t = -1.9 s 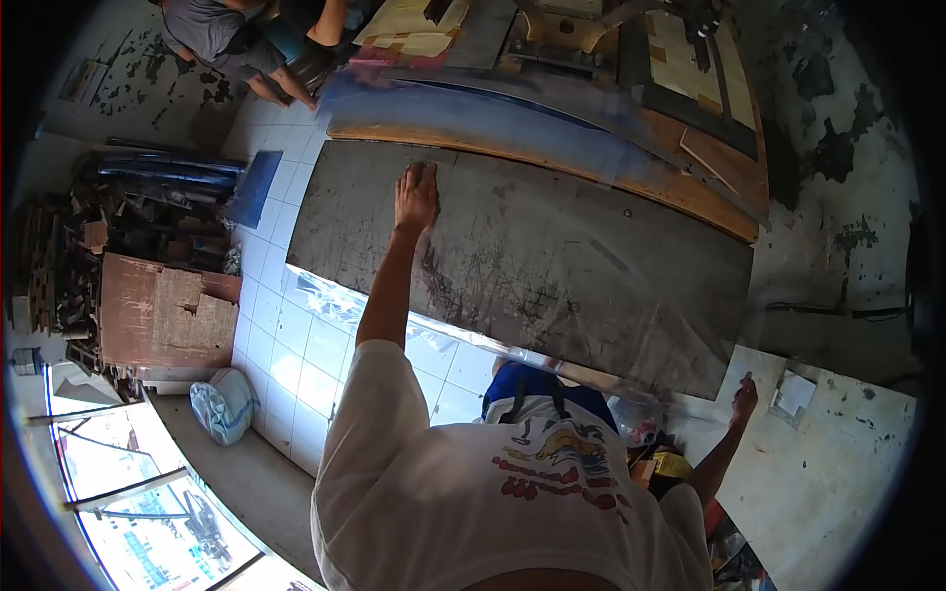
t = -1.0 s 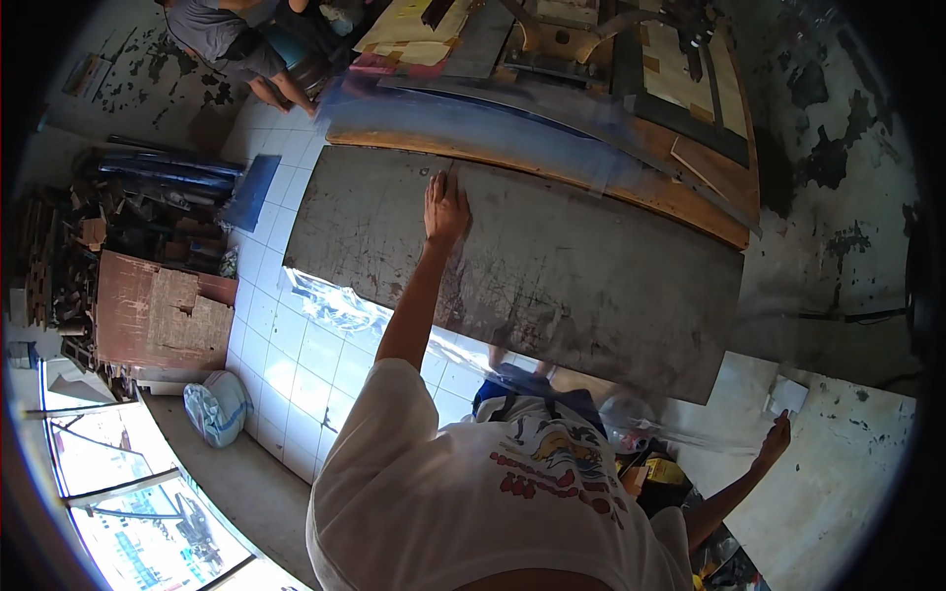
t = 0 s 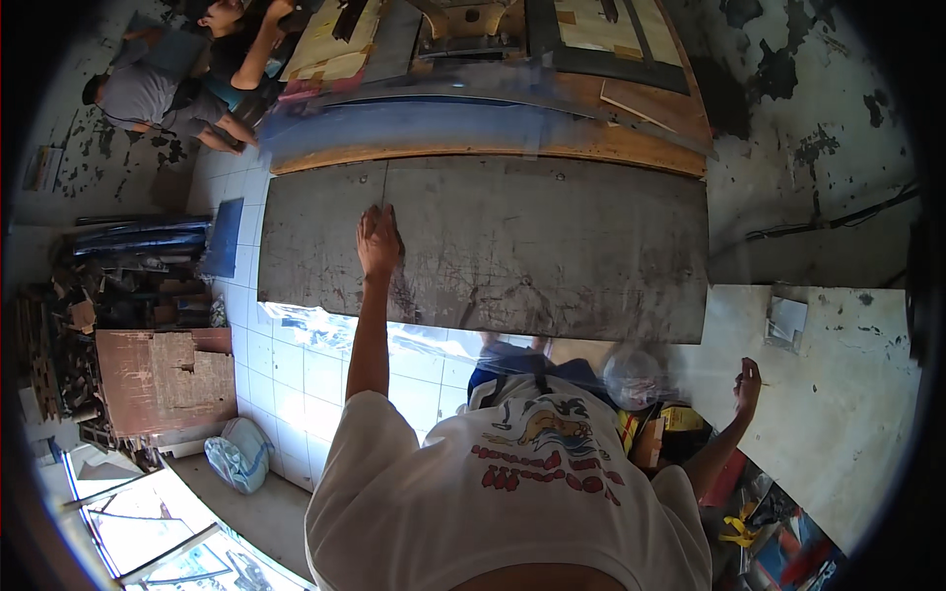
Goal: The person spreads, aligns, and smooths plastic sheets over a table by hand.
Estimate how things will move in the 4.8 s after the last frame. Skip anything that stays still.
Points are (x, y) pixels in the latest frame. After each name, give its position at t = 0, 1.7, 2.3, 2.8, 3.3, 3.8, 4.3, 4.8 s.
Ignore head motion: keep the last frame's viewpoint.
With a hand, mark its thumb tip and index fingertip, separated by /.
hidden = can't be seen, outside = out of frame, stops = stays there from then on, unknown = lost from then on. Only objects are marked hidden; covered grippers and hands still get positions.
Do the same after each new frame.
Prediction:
clear plastic sheet: (565, 273) (258, 208) (355, 269) (342, 264) (349, 266) (351, 269) stops
left hand: (389, 221)/(388, 206) (460, 246)/(447, 219) (457, 243)/(449, 218) (399, 230)/(420, 203) (443, 236)/(436, 219) (433, 248)/(433, 231) (426, 260)/(429, 247) (434, 285)/(440, 269)

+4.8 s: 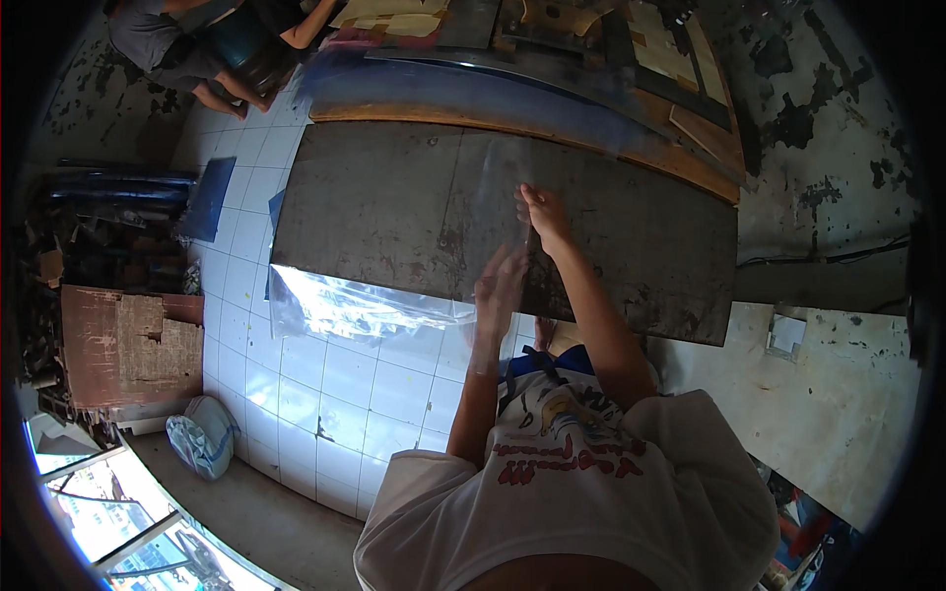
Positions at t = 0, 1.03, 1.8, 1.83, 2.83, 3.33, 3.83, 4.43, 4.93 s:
clear plastic sheet: (406, 244) (434, 225) (553, 244) (557, 244) (550, 248) (574, 253) (585, 257) (592, 270) (587, 272)
left hand: (509, 265)/(507, 250) (378, 339)/(390, 324) (366, 302)/(385, 293) (372, 301)/(387, 296) (372, 312)/(373, 308) (367, 309)/(372, 305) (365, 311)/(368, 301) (354, 307)/(358, 293) (355, 299)/(364, 288)
right hand: (522, 186)/(516, 193) (607, 179)/(606, 182) (740, 294)/(735, 296) (741, 293)/(736, 294) (736, 286)/(730, 289) (732, 296)/(724, 309) (728, 311)/(722, 322) (722, 335)/(722, 343) (717, 347)/(707, 354)

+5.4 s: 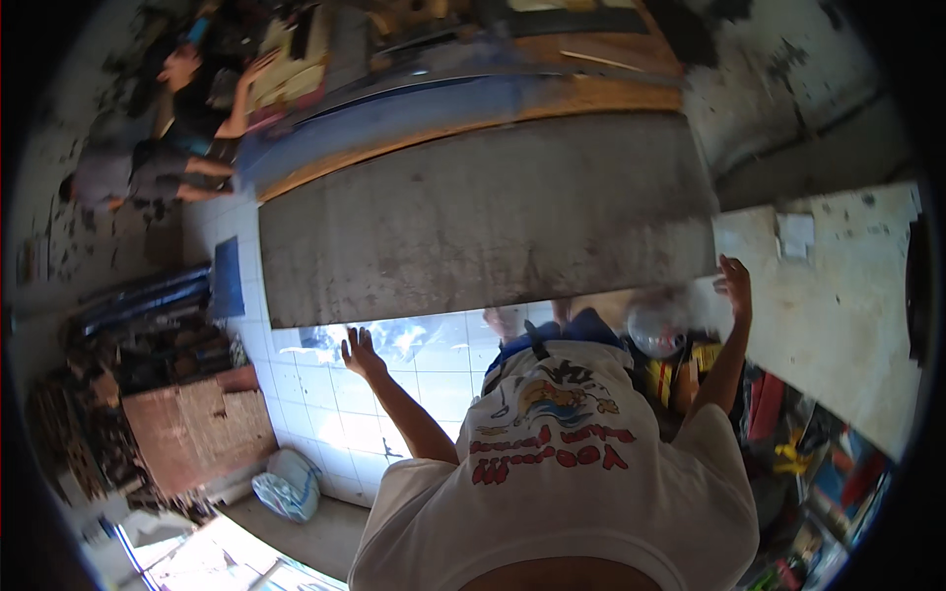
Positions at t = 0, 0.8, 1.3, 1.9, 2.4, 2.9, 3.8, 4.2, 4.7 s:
clear plastic sheet: (517, 229) (493, 224) (563, 220) (304, 157) (352, 307) (392, 268) (392, 267) (401, 239) (521, 221)
left hand: (347, 331)/(343, 333) (348, 285)/(331, 284) (389, 274)/(379, 255) (540, 239)/(536, 211) (547, 247)/(545, 221) (515, 240)/(505, 207) (514, 239)/(507, 219) (514, 276)/(502, 248) (345, 359)/(359, 327)
right hand: (722, 257)/(718, 262) (712, 209)/(717, 211) (796, 200)/(791, 198) unknown

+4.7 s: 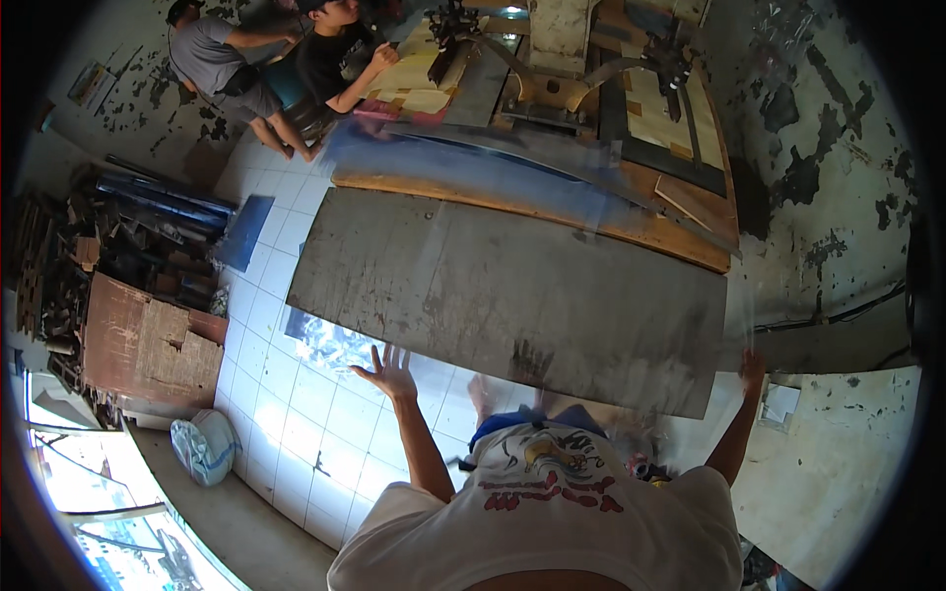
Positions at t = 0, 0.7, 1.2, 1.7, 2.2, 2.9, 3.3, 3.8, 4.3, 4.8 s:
clear plastic sheet: (554, 318) (551, 326) (556, 329) (564, 323) (540, 320) (516, 316) (538, 318) (528, 312) (481, 306) (460, 307)
left hand: (353, 366)/(375, 343) (411, 291)/(402, 293) (396, 296)/(394, 302) (367, 284)/(364, 287) (308, 310)/(317, 326) (276, 305)/(275, 327) (370, 291)/(364, 294) (335, 346)/(329, 359) (364, 355)/(372, 351) (365, 360)/(372, 355)
right hand: (747, 346)/(743, 355) (729, 348)/(728, 351) (735, 349)/(728, 363) (732, 346)/(724, 356) (709, 345)/(710, 350) (701, 338)/(696, 348) (714, 352)/(713, 356) (713, 350)/(710, 357) (444, 205)/(446, 199) (428, 210)/(424, 199)

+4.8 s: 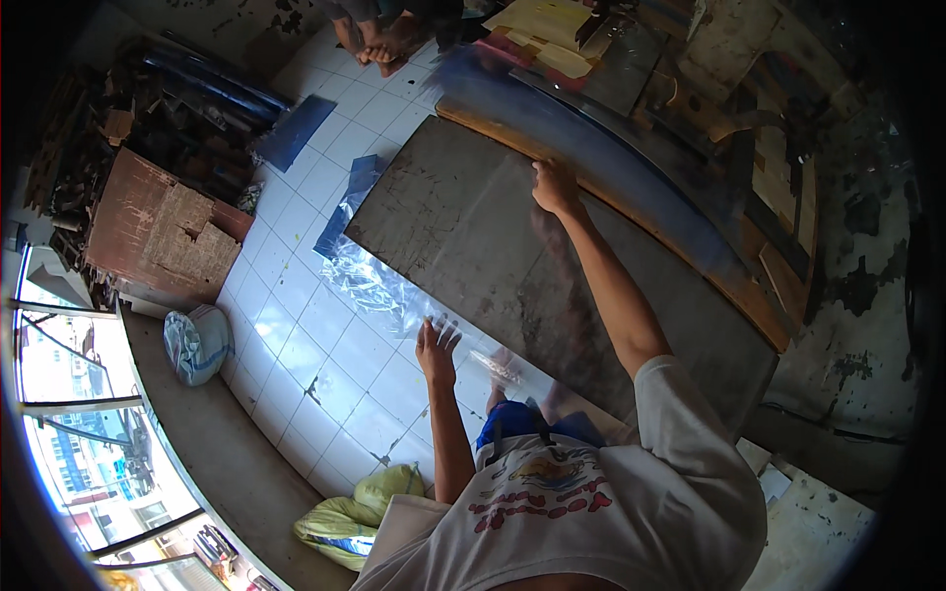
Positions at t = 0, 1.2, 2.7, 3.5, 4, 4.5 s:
clear plastic sheet: (547, 295) (619, 335) (599, 323) (582, 311) (575, 325) (578, 325)
long metal ruler: (665, 170) (665, 170) (671, 187) (597, 238) (565, 308) (569, 309)
left hand: (425, 322)/(430, 315) (447, 249)/(426, 232) (480, 257)/(467, 234) (463, 246)/(451, 227) (452, 246)/(442, 232) (456, 240)/(445, 233)
right hand: (542, 179)/(539, 165) (734, 432)/(738, 435) (750, 292)/(754, 285) (735, 344)/(748, 332) (703, 399)/(714, 383) (703, 397)/(712, 382)

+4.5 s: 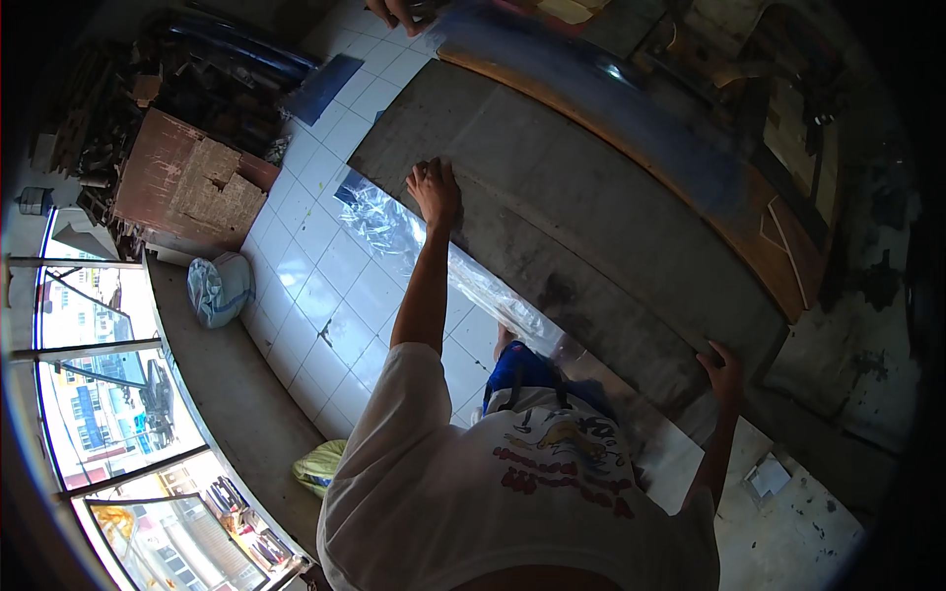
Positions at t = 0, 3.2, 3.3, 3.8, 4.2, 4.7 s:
clear plastic sheet: (569, 259) (585, 265) (585, 266) (587, 267) (596, 263) (608, 260)
long metal ruler: (569, 251) (618, 201) (621, 194) (622, 191) (625, 200) (639, 202)
left hand: (448, 165)/(439, 160) (501, 123)/(492, 104) (498, 121)/(486, 102) (495, 107)/(489, 94) (493, 104)/(485, 99) (493, 101)/(482, 98)
right hand: (701, 357)/(713, 341) (765, 361)/(779, 353) (767, 359)/(781, 351) (769, 376)/(782, 368) (768, 366)/(783, 354) (768, 352)/(783, 344)

